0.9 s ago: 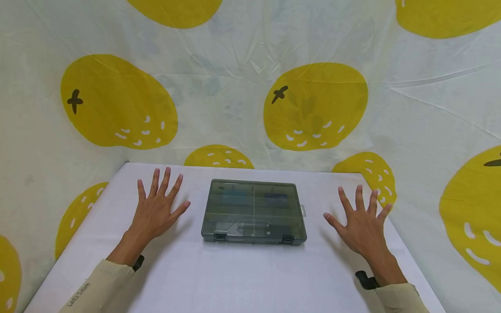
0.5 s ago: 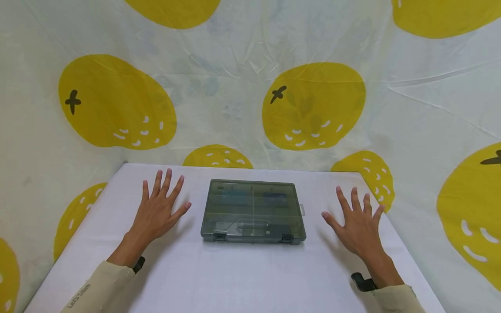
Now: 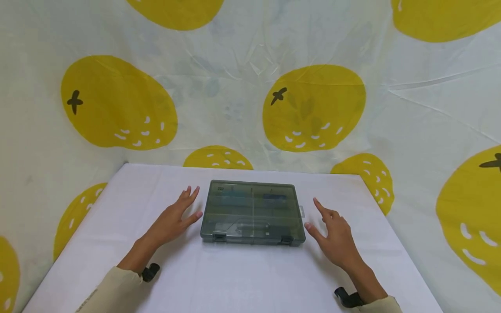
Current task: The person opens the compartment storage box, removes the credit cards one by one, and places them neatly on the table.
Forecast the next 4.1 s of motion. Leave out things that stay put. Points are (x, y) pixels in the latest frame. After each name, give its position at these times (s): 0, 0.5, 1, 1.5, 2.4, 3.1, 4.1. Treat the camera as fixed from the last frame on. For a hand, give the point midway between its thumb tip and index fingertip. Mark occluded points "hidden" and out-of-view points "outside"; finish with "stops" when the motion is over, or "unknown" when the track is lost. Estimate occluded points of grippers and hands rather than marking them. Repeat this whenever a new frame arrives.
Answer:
left hand: (204, 201) (212, 209) stops
right hand: (316, 213) (301, 221) (298, 223) (298, 225) (300, 230) (294, 227) (235, 225)

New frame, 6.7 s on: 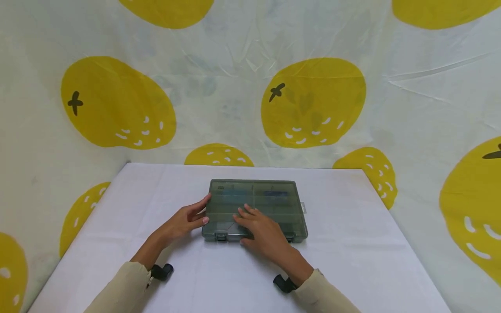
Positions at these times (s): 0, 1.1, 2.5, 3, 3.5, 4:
translucent gray compartment storage box with hinged lid: (254, 210) (254, 210) (255, 206) (255, 203) (255, 197) (255, 191)
right hand: (242, 231) (271, 228) (304, 178) (314, 166) (317, 152) (317, 143)

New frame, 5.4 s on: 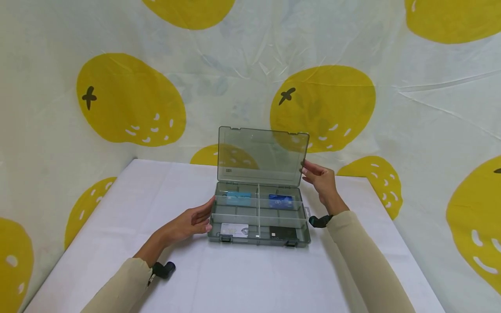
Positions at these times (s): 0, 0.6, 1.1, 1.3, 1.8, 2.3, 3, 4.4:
dark blue credit card: (281, 202) (281, 202) (281, 202) (281, 202) (281, 202) (272, 201) (272, 200) (270, 195)

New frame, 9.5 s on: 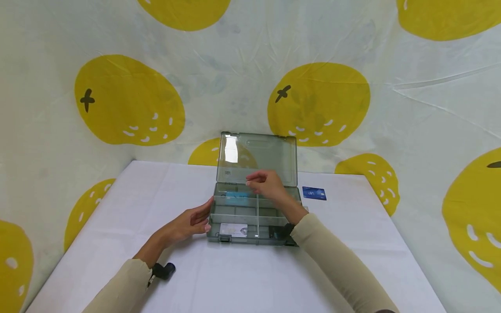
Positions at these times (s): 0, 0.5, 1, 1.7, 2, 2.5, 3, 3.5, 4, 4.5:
light blue credit card: (238, 198) (238, 198) (233, 197) (228, 197) (228, 196) (226, 195) (224, 193) (226, 191) (237, 186) (258, 177)
right hand: (251, 182) (240, 185) (232, 187) (232, 184) (235, 183) (237, 186) (234, 190) (238, 189) (250, 184) (272, 176)

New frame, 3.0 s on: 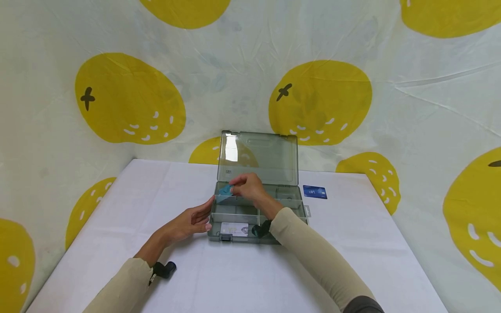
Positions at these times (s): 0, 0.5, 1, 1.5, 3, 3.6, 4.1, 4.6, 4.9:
light blue credit card: (225, 192) (227, 190) (238, 185) (259, 176) (316, 188) (319, 202) (319, 206) stops
right hand: (235, 189) (239, 188) (251, 183) (273, 175) (333, 189) (336, 200) (337, 204) (340, 204) (334, 198)

